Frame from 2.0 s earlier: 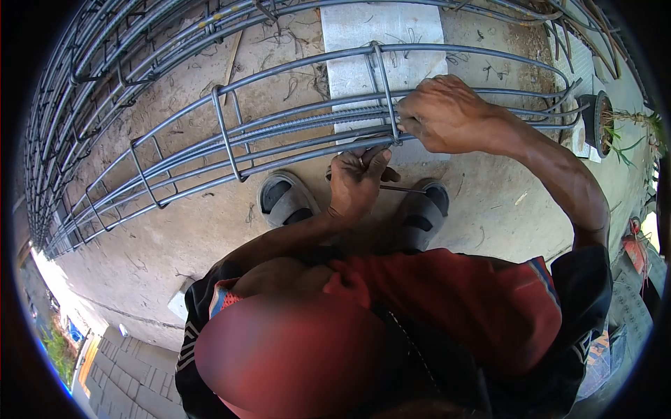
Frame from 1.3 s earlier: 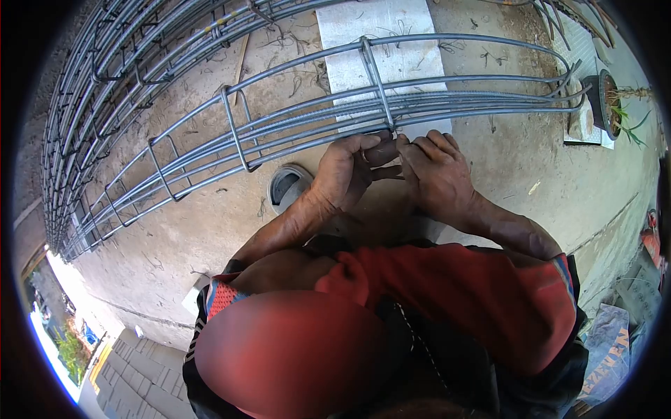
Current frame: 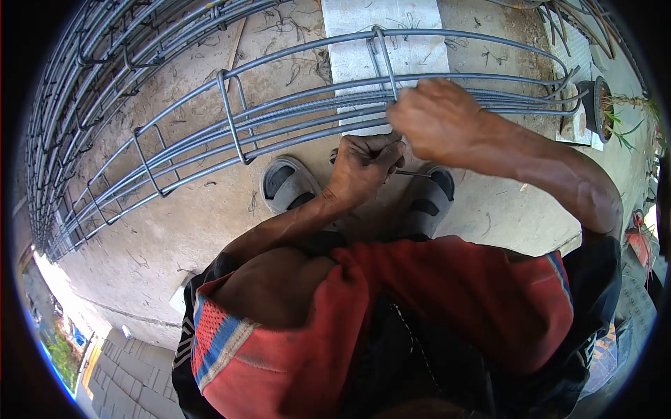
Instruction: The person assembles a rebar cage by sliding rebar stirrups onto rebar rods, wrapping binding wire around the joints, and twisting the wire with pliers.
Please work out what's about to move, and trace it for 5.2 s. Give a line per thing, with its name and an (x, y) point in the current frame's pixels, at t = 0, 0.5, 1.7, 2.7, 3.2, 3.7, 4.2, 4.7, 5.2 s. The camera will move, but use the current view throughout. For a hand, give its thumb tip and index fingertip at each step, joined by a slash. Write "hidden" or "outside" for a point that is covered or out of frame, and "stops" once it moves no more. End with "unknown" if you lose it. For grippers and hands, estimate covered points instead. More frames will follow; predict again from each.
pliers with red handle: (396, 171) (396, 179) (450, 210) (438, 194) (443, 195) (443, 193) (442, 195) (441, 198) (460, 184)
left hand: (403, 149)/(402, 162) (418, 133)/(413, 146) (434, 192)/(444, 213) (412, 157)/(430, 184) (416, 145)/(442, 167) (422, 148)/(447, 176) (434, 165)/(455, 186) (440, 131)/(449, 159) (444, 124)/(452, 146)
right hand: (406, 126)/(406, 120) (394, 149)/(391, 164) (492, 214)/(485, 240) (469, 189)/(457, 216) (462, 198)/(430, 230) (451, 201)/(435, 243) (440, 208)/(435, 246) (434, 219)/(438, 248) (459, 218)/(492, 183)

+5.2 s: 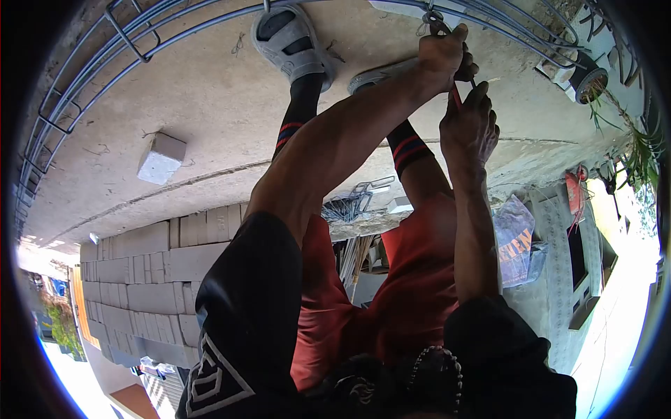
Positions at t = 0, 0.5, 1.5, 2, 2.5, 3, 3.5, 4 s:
pliers with red handle: (454, 68) (445, 68) (450, 64) (416, 55) (406, 53) (445, 73) (450, 67) (447, 64)
piece of binding wire: (430, 13) (428, 10) (435, 11) (419, 12) (408, 14) (442, 16) (433, 15) (435, 11)
left hand: (465, 28)/(464, 46) (471, 53)/(460, 57) (467, 47)/(462, 58) (425, 51)/(418, 61) (424, 43)/(416, 55) (460, 45)/(461, 64) (466, 52)/(463, 67) (458, 52)/(458, 67)
right hand: (454, 98)/(485, 87) (437, 87)/(427, 103) (458, 105)/(461, 96) (399, 95)/(405, 84) (388, 81)/(396, 84) (458, 94)/(439, 112) (444, 97)/(435, 115) (464, 107)/(445, 121)

